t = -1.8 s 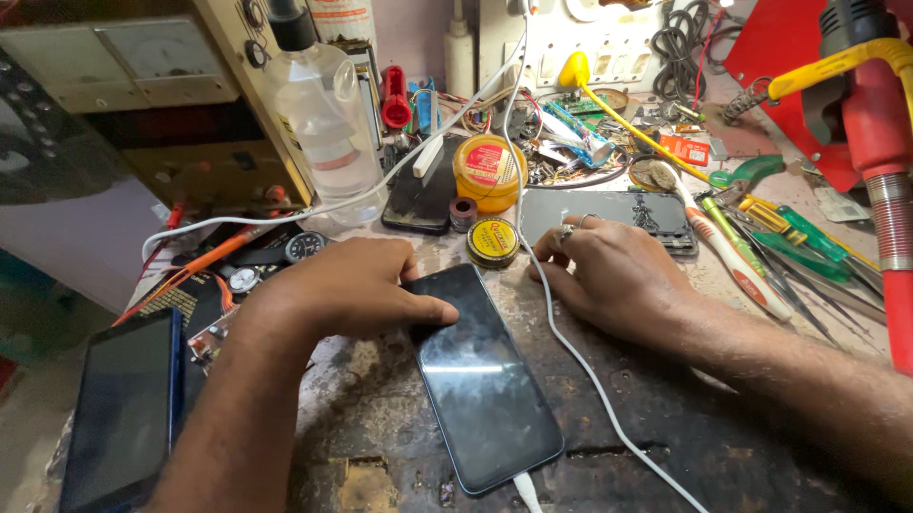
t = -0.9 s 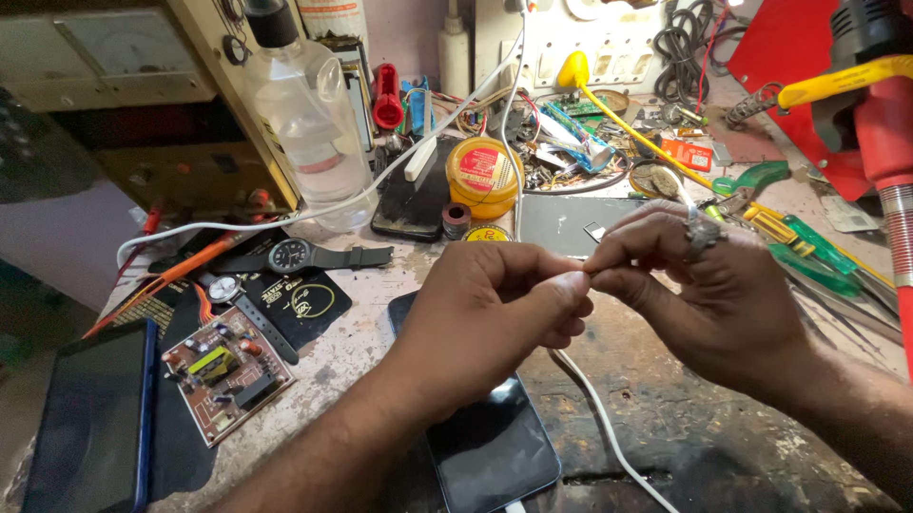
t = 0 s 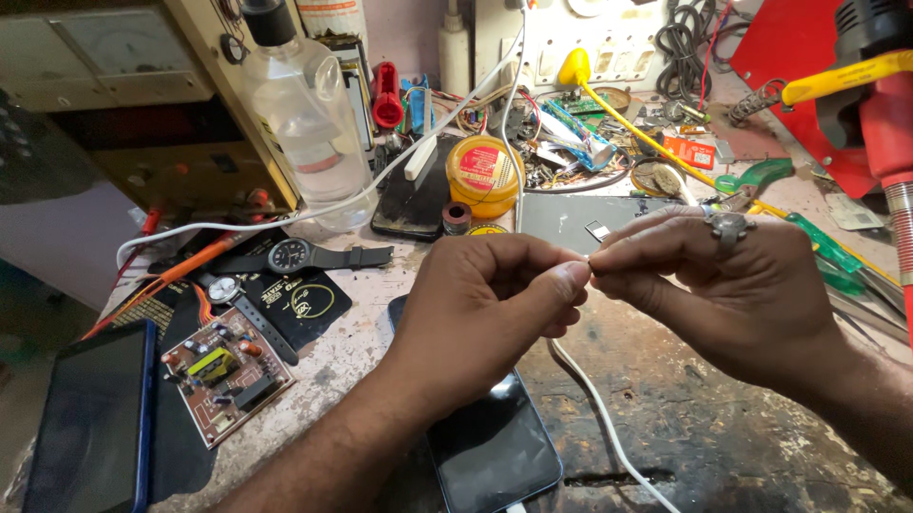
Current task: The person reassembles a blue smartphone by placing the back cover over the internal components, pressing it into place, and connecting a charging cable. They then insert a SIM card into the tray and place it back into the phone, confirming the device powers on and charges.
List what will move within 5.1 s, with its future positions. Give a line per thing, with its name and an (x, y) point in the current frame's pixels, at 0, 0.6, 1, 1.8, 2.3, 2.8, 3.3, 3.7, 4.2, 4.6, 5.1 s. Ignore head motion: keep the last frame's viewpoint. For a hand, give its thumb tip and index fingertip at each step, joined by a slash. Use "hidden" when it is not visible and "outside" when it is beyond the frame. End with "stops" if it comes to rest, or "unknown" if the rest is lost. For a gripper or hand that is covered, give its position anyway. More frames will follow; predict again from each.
tiny metal phone component: (588, 264) (584, 269) (588, 271) (594, 275) (606, 291) (619, 297) (611, 297) (612, 297) (605, 291) (603, 291) (612, 287)
left hand: (579, 274)/(583, 281) (573, 282)/(573, 289) (576, 274)/(582, 284) (592, 285)/(587, 268) (608, 315)/(585, 290) (594, 298)/(607, 301) (587, 293)/(595, 305) (594, 298)/(593, 302) (589, 294)/(595, 299) (590, 305)/(593, 297) (596, 299)/(594, 290)
right hand: (617, 287)/(610, 267) (614, 289)/(602, 264) (618, 289)/(598, 263) (618, 285)/(606, 263) (630, 301)/(631, 247) (637, 322)/(705, 283) (637, 320)/(677, 282) (646, 295)/(662, 236) (639, 288)/(649, 230) (634, 296)/(638, 229) (642, 294)/(659, 217)

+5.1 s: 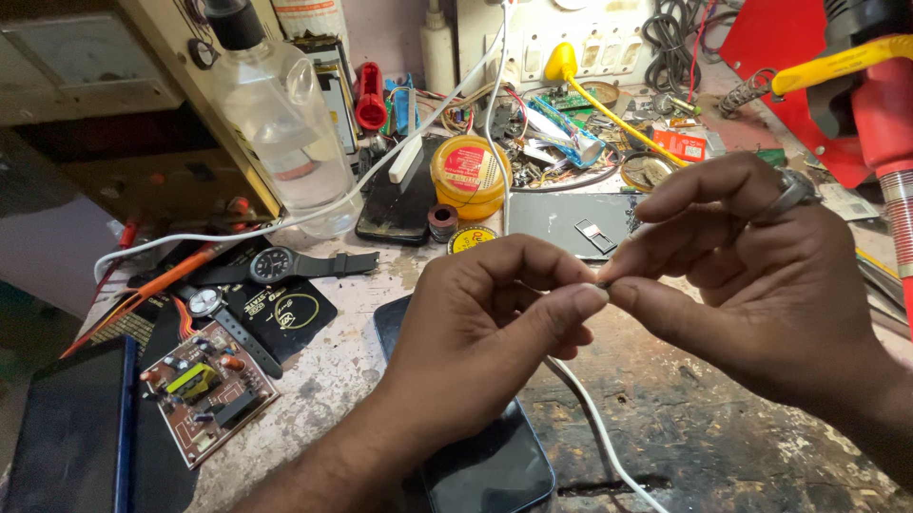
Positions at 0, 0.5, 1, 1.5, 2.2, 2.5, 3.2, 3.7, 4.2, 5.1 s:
tiny metal phone component: (603, 286) (594, 293) (595, 301) (590, 296) (583, 289) (582, 287) (586, 284) (589, 290) (585, 286) (578, 278)
left hand: (587, 300)/(586, 290) (580, 292)/(581, 292) (582, 300)/(578, 299) (584, 292)/(577, 301) (569, 279)/(572, 291) (572, 284)/(568, 295) (573, 271)/(579, 284) (577, 283)/(576, 294) (586, 292)/(579, 297) (562, 271)/(582, 291)
right hand: (634, 293)/(649, 214) (636, 295)/(640, 216) (623, 307)/(630, 224) (613, 300)/(645, 245) (614, 289)/(620, 209) (607, 284)/(613, 214) (614, 293)/(631, 213) (621, 291)/(627, 217) (613, 297)/(635, 241) (610, 295)/(600, 261)

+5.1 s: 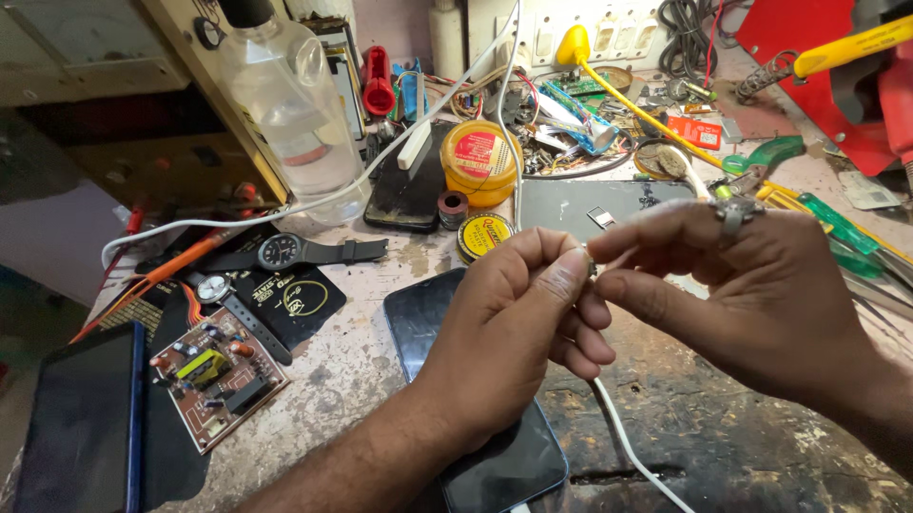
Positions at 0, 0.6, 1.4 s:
tiny metal phone component: (591, 266) (596, 276) (603, 290)
left hand: (574, 259)/(594, 280) (545, 226)/(551, 234) (562, 245)/(545, 203)
right hand: (622, 284)/(612, 250) (616, 280)/(609, 261) (685, 194)/(694, 155)

